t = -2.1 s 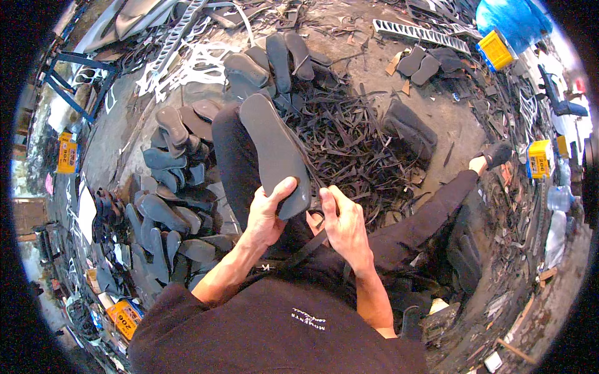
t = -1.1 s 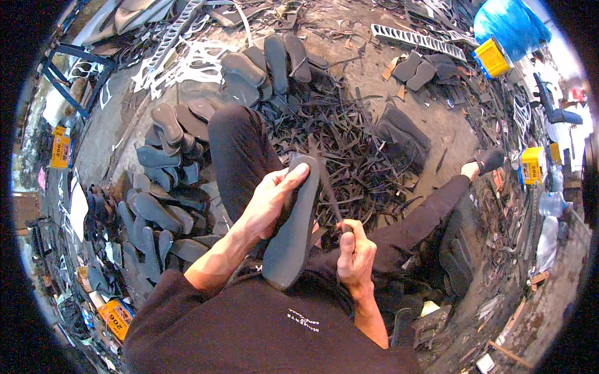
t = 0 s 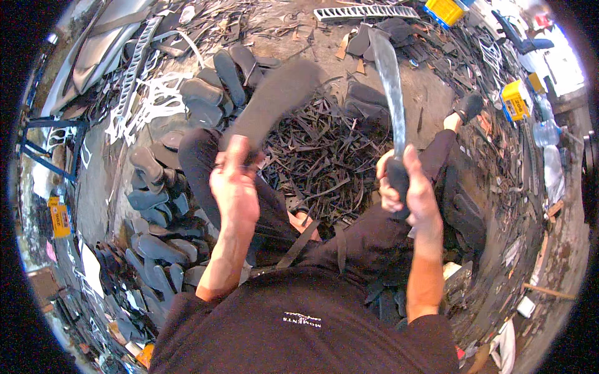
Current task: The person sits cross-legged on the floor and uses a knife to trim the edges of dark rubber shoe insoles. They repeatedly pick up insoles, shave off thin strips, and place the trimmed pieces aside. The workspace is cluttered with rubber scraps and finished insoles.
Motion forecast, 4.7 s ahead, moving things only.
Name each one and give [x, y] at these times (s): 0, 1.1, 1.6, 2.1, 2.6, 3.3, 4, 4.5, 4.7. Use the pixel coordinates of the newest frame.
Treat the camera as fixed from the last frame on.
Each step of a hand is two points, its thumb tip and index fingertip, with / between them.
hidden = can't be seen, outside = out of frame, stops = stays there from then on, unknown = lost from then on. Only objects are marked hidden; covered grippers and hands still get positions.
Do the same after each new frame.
long knife with black handle: [395, 117] [258, 168] [359, 124] [392, 120] [406, 112] [393, 104] [387, 95] [414, 73] [427, 97]
dark rubber insole: [271, 105] [250, 172] [90, 224] hidden hidden hidden hidden hidden hidden
dark rubber insole: [371, 95] [371, 95] [371, 95] [371, 95] [371, 95] [371, 95] [356, 78] [377, 61] [366, 76]
dark rubber insole: [367, 110] [367, 110] [367, 110] [367, 110] [367, 110] [367, 110] [348, 94] [360, 99] [355, 125]
left hand: [235, 138]/[239, 143] [271, 203]/[266, 188] [107, 211]/[110, 194] [164, 227]/[157, 222] [316, 154]/[313, 145] [327, 169]/[323, 158] [327, 170]/[323, 160] [328, 159]/[327, 123] [330, 142]/[346, 106]
right hand: [410, 143]/[383, 175] [289, 196]/[293, 208] [348, 145]/[349, 154] [389, 126]/[393, 132] [395, 118]/[393, 128] [379, 112]/[388, 120] [370, 104]/[374, 108] [390, 107]/[394, 107] [399, 127]/[399, 129]

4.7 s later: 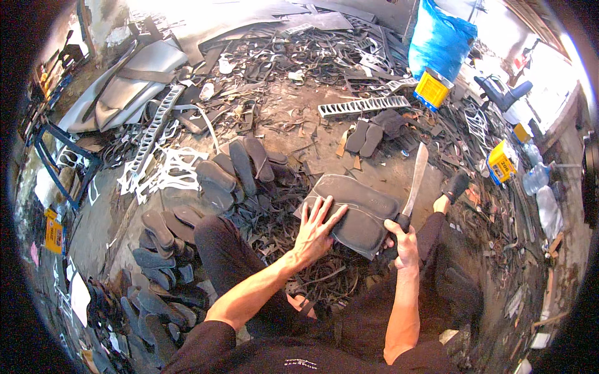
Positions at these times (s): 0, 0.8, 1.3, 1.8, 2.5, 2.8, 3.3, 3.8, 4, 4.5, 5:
long knife with black handle: [413, 192] [345, 277] [336, 257] [319, 219] [357, 219] [370, 285] [365, 233] [300, 251] [311, 276] [270, 248] [269, 243]
dark rubber insole: [358, 196] [321, 237] [318, 236] [312, 238] [326, 259] [320, 258] [324, 283] [255, 243] [250, 243] [244, 253] [243, 267]
dark rubber insole: [350, 227] [346, 234] [345, 237] [340, 243] [344, 259] stops
left hand: [329, 235]/[344, 205] [320, 234]/[303, 231] [325, 238]/[301, 232] [321, 241]/[300, 232] [310, 251]/[309, 251] [309, 248]/[303, 249] [325, 284]/[317, 267] [270, 234]/[259, 232] [268, 235]/[258, 234] [264, 256]/[254, 250] [265, 270]/[257, 261]
right hand: [389, 221]/[389, 222] [346, 305]/[351, 303] [336, 279]/[344, 276] [338, 245]/[330, 248] [332, 265]/[330, 262] [366, 288]/[367, 283] [343, 285]/[344, 276] [321, 283]/[318, 281] [330, 311]/[330, 309] [284, 263]/[288, 269] [285, 269]/[288, 255]

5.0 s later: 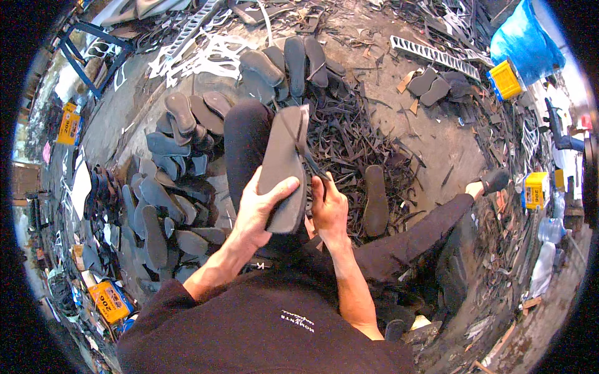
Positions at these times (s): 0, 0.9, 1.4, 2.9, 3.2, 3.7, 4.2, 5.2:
long knife with black handle: [304, 151] [340, 211] [376, 199] [309, 196] [425, 149] [397, 198] [381, 194] [378, 206]
dark rubber insole: [285, 168] [305, 223] [317, 236] [282, 167] [366, 185] [373, 194] [474, 283] hidden
dark rubber insole: [375, 200] [375, 200] [375, 200] [375, 200] [375, 200] [375, 200] [375, 200] [364, 165]
left hand: [295, 180]/[288, 167] [320, 168]/[328, 182] [350, 205]/[355, 204] [301, 206]/[304, 204] [322, 215]/[312, 193] [358, 227]/[359, 217] [456, 284]/[451, 261] [366, 161]/[366, 162]
right hand: [312, 185]/[320, 171] [345, 248]/[353, 240] [387, 216]/[381, 221] [325, 212]/[321, 223] [354, 202]/[358, 197] [381, 212]/[365, 205] [352, 206]/[359, 209] [384, 237]/[371, 239]

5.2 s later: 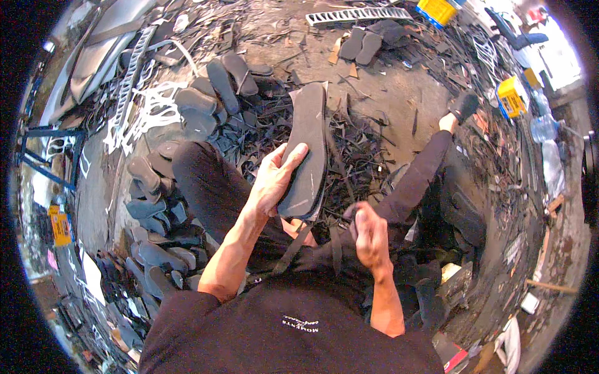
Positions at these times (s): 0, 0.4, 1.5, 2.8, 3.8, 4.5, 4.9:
long knife with black handle: [342, 182] [358, 160] [324, 179] [284, 182] [308, 121] [322, 134] [313, 182]
dark rubber insole: [307, 151] [323, 182] [291, 228] [242, 162] [280, 176] [289, 232] [268, 210]
left hand: [305, 147]/[310, 148] [325, 183]/[325, 174] [310, 197]/[317, 195] [259, 177]/[269, 174] [295, 210]/[295, 199] [309, 215]/[309, 201] [289, 206]/[290, 192]
right hand: [360, 210]/[351, 216] [357, 176]/[353, 186] [355, 219]/[358, 223] [308, 216]/[314, 217] [290, 174]/[294, 167] [339, 166]/[328, 185] [345, 208]/[348, 224]

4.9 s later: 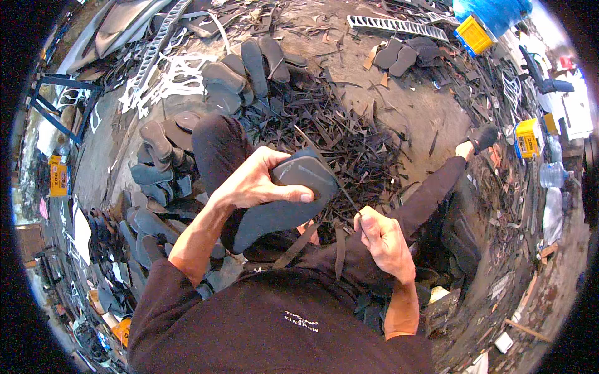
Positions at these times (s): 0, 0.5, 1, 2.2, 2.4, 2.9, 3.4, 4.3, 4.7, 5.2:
long knife with black handle: [337, 182] [377, 162] [311, 194] [476, 237] [485, 250] [465, 233] [442, 89] [441, 57] [444, 90] [398, 59]
dark rubber insole: [285, 201] [269, 100] [264, 143] [452, 219] [464, 229] hidden hidden hidden hidden hidden
dark rubber insole: hidden hidden hidden hidden hidden hidden hidden [426, 48] [403, 58] [389, 81]
dark rubber insole: hidden hidden hidden hidden hidden hidden hidden [420, 52] [400, 69] [373, 89]
joined pair of grey insoles: [396, 57] [396, 57] [396, 57] [396, 57] [396, 57] [396, 57] [396, 57] [396, 57] [367, 50] [375, 70]
stack of dark uncut insole sheets: hidden hidden hidden hidden hidden hidden [426, 59] [426, 59] [406, 78] [379, 98]
left hand: [312, 202]/[313, 187] [251, 117]/[252, 118] [276, 150]/[281, 152] [320, 186]/[319, 167] [312, 238]/[312, 206] [333, 198]/[336, 191] [320, 97]/[320, 75] [322, 119]/[325, 98] [341, 118]/[346, 96] [339, 119]/[345, 95]
right hand: [364, 214]/[360, 230] [388, 192]/[363, 213] [328, 234]/[327, 239] [451, 235]/[452, 231] [464, 244]/[462, 241] [450, 224]/[447, 228] [438, 102]/[449, 98] [443, 66]/[445, 64] [452, 100]/[447, 90] [397, 69]/[403, 64]

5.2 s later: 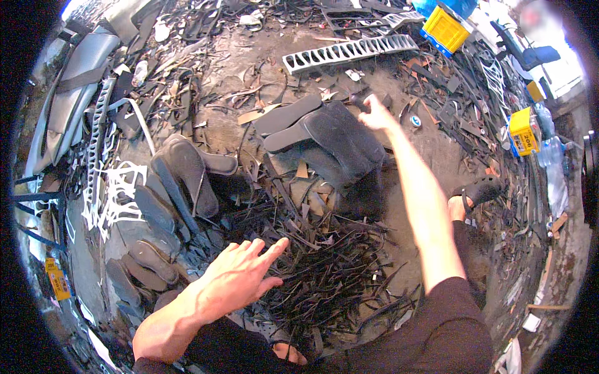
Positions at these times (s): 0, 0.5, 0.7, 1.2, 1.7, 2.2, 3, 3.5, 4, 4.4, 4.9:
long knife with black handle: [358, 101] [371, 201] [373, 209] [422, 332] [284, 366] [276, 346] [219, 311] [211, 287] [246, 292] [294, 350] [308, 345]
dark rubber insole: [352, 133] [330, 190] [329, 241] [293, 278] [208, 316] [216, 325] [212, 325] [219, 329] [236, 341] [278, 358] [280, 361]
dark rubber insole: [334, 147] [352, 202] [358, 247] [300, 326] [230, 330] [236, 350] [232, 363] outside outside stops
stack of dark uncut insole sheets: [342, 178] [322, 232] stops
left hand: [281, 282]/[283, 240] [260, 292]/[257, 249] [315, 330]/[302, 266] [249, 335]/[265, 340] [218, 353]/[213, 333] [226, 362]/[217, 339] [220, 363]/[211, 336] [230, 366]/[219, 342] outside/[244, 357] [275, 359]/[281, 344] [281, 362]/[285, 349]
right hand: [359, 116]/[365, 104] [356, 209]/[370, 201] [357, 262]/[378, 252] [396, 356]/[376, 341] outside/[298, 369] [279, 362]/[284, 351] [263, 345]/[253, 332] [246, 332]/[240, 311] [250, 320]/[253, 316] outside/[297, 373] outside/[299, 371]

